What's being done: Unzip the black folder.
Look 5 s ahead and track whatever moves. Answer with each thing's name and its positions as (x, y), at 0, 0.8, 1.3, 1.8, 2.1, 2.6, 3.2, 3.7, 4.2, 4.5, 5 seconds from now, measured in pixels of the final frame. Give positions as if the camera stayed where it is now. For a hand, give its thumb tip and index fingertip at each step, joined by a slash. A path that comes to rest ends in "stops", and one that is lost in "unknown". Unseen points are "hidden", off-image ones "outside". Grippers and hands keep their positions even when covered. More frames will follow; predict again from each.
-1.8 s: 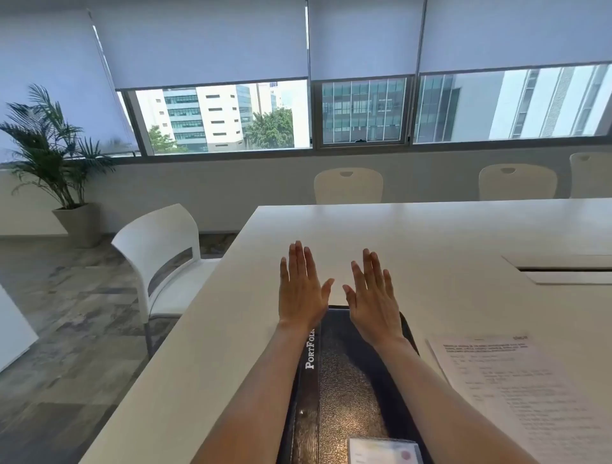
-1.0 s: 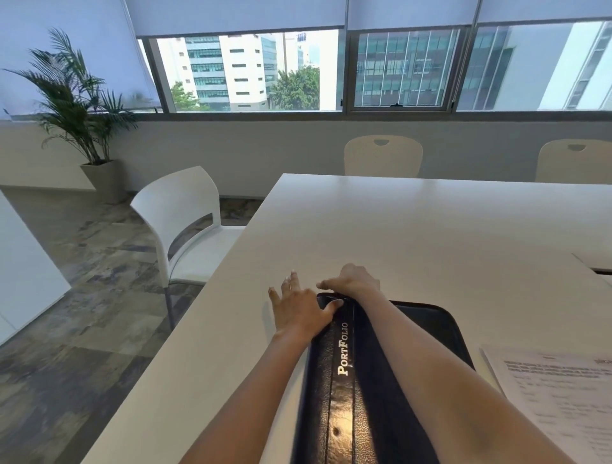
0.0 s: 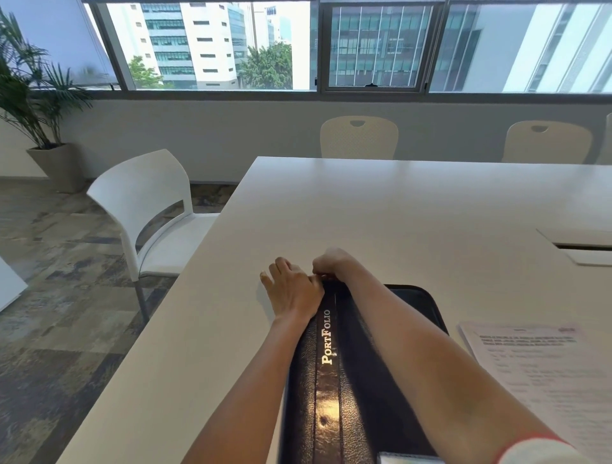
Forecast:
black zippered portfolio folder: (363, 378) (368, 381) (356, 371) (356, 370) (358, 369) (356, 378) (349, 375) (354, 373) (358, 365) stops
left hand: (310, 273)/(294, 275) (311, 271)/(298, 272) (408, 280)/(388, 283) (413, 275)/(392, 282) (416, 276)/(392, 282) (426, 290)/(408, 280) (485, 381)/(467, 384) (489, 376)/(472, 380) (482, 361)/(466, 364) (497, 370)/(472, 372) (499, 389)/(478, 393)
right hand: (319, 272)/(320, 276) (442, 294)/(439, 298) (434, 294)/(421, 294) (452, 303)/(447, 304) (467, 340)/(461, 341) (489, 405)/(483, 400) (496, 412)/(491, 402) (509, 438)/(507, 438) outside outside (515, 460)/(516, 459)

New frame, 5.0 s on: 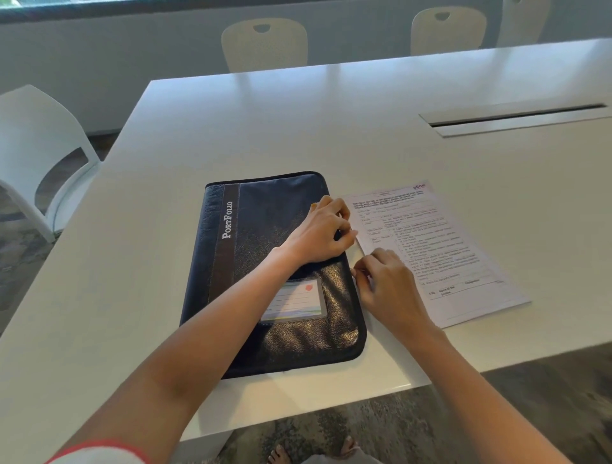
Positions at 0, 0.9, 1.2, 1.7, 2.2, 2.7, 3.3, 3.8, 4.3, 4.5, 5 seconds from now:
black zippered portfolio folder: (273, 258) (272, 255) (272, 255) (271, 255) (266, 247) (268, 248) (264, 247) (268, 247) (262, 239) (262, 239) (256, 241)
left hand: (355, 233)/(344, 242) (350, 229)/(338, 237) (351, 227)/(339, 234) (354, 227)/(342, 237) (343, 216)/(332, 230) (348, 221)/(335, 230) (354, 239)/(340, 254) (358, 241)/(346, 256) (349, 227)/(337, 241) (348, 227)/(336, 242) (345, 232)/(331, 246)
right hand: (357, 273)/(359, 272) (363, 286)/(363, 282) (365, 288)/(365, 287) (356, 267)/(358, 269) (350, 259)/(353, 258) (360, 282)/(360, 282) (356, 277)/(356, 279) (355, 265)/(356, 268) (359, 305)/(361, 306) (350, 324)/(351, 323) (321, 334)/(329, 339)

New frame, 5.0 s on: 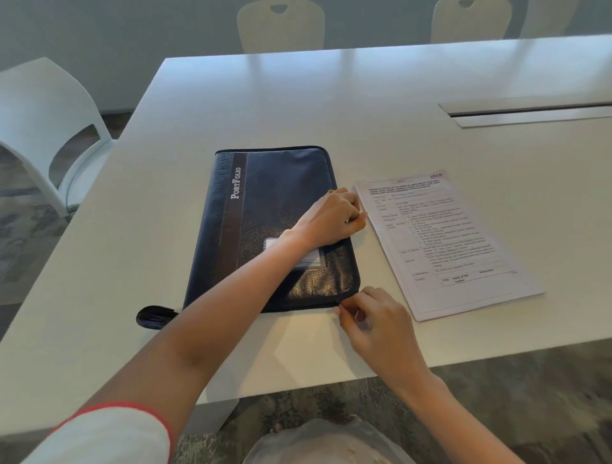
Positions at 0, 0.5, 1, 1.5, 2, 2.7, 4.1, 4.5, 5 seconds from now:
left hand: (361, 216)/(345, 230) (339, 284)/(320, 287) (336, 312)/(324, 314) (323, 313)/(310, 315) (323, 315)/(320, 312) (309, 311)/(303, 315) (369, 259)/(352, 264) (367, 261)/(347, 270) (373, 259)/(347, 264)
right hand: (336, 312)/(343, 318) (359, 304)/(343, 283) (356, 296)/(342, 284) (350, 298)/(341, 283) (342, 298)/(329, 284) (343, 300)/(334, 283) (334, 304)/(339, 311) (349, 297)/(358, 307) (321, 312)/(326, 318)

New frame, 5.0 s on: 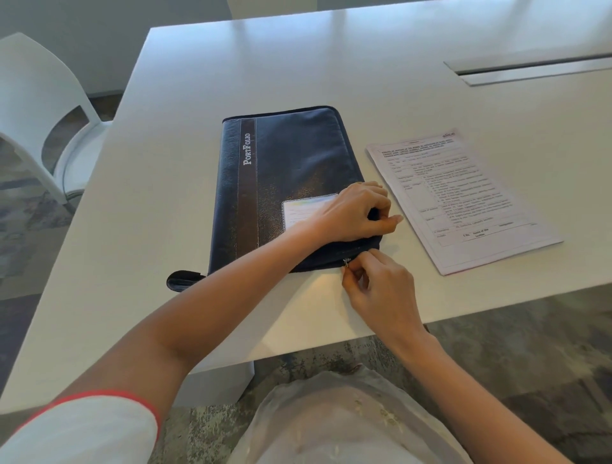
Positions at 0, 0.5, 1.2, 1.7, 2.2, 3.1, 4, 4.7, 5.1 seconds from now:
left hand: (396, 217)/(370, 224) (398, 205)/(372, 214) (398, 207)/(373, 217) (366, 225)/(356, 224) (362, 272)/(339, 272) (330, 271)/(322, 269) (311, 275)/(300, 279) (308, 274)/(302, 273) (311, 268)/(300, 270)
right hand: (348, 271)/(354, 276) (354, 265)/(362, 270) (347, 271)/(353, 274) (377, 265)/(376, 250) (363, 257)/(350, 237) (351, 260)/(345, 244) (353, 262)/(345, 246) (324, 265)/(310, 245) (322, 260)/(308, 243)

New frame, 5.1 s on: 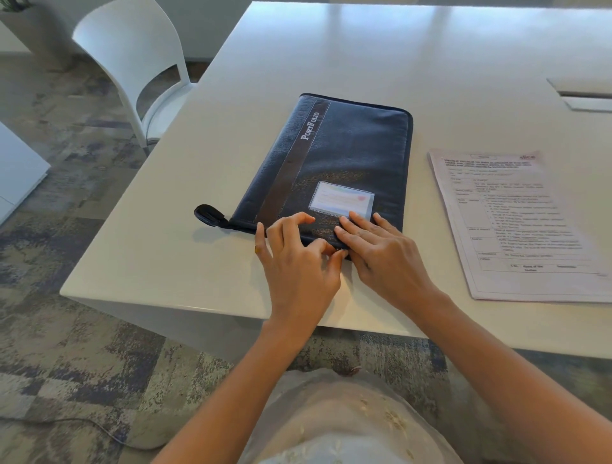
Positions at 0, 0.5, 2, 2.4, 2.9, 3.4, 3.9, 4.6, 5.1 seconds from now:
black zippered portfolio folder: (337, 167) (337, 169) (341, 169) (342, 171) (345, 164) (346, 159) (337, 158) (336, 166) (335, 158)
left hand: (338, 252)/(327, 251) (321, 254)/(308, 249) (355, 258)/(353, 257) (329, 253)/(327, 253) (344, 249)/(339, 249) (362, 250)/(356, 249) (404, 203)/(407, 206) (440, 222)/(415, 220) (461, 201)/(429, 199)
right hand: (351, 248)/(342, 228) (349, 252)/(341, 229) (375, 253)/(364, 238) (376, 252)/(368, 237) (390, 243)/(382, 229) (392, 243)/(396, 239) (369, 248)/(370, 256) (401, 244)/(400, 250) (328, 244)/(329, 243)

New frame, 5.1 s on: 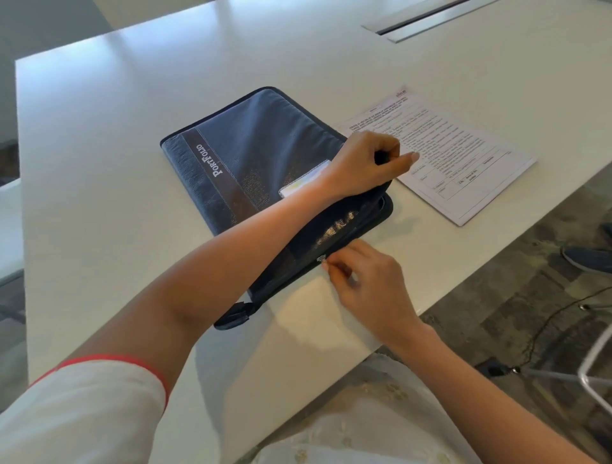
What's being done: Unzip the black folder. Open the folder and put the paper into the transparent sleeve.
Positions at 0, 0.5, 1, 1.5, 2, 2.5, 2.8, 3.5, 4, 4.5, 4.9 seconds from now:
black zippered portfolio folder: (273, 182) (271, 177) (269, 169) (246, 199) (188, 227) stops
left hand: (408, 156)/(383, 170) (409, 155)/(382, 169) (402, 152)/(380, 169) (238, 56)/(250, 76) outside outside (25, 382)/(22, 364) (101, 292)/(74, 262) (321, 183)/(299, 166) (413, 173)/(368, 159) (411, 178)/(372, 159)
right hand: (328, 266)/(327, 266) (248, 329)/(253, 319) (399, 201)/(394, 207) (320, 181)/(313, 172) (171, 254)/(159, 225) (173, 298)/(165, 264) (178, 306)/(170, 273) (259, 241)/(257, 200) (373, 164)/(377, 141) (438, 134)/(459, 113) (451, 125)/(455, 129)

